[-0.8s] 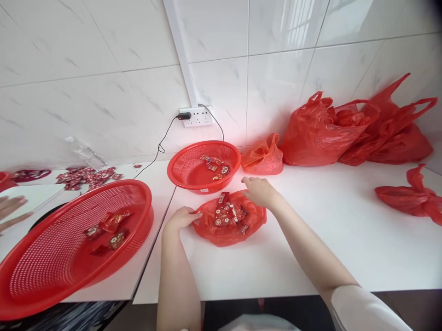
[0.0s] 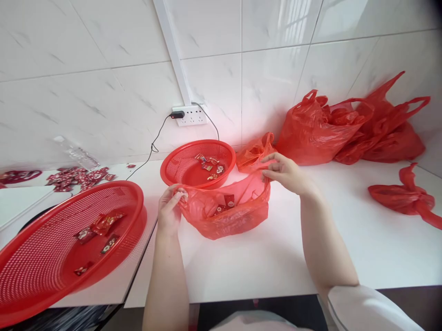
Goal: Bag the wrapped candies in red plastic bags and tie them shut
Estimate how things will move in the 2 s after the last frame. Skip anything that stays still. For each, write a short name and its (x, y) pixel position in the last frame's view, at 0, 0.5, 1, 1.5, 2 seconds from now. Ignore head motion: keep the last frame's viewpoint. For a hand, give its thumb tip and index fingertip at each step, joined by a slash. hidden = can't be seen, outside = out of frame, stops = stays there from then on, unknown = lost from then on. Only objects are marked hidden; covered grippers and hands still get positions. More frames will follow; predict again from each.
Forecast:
red plastic bag of wrapped candies: (227, 209) (241, 190) (234, 204) (236, 206) (236, 196)
left hand: (182, 194)/(181, 188) (204, 173)/(202, 151) (241, 173)/(244, 179) (228, 165)/(242, 164) (234, 170)/(243, 179)
right hand: (263, 172)/(264, 164) (279, 161)/(285, 134) (250, 174)/(238, 164) (267, 158)/(268, 156) (245, 187)/(236, 169)

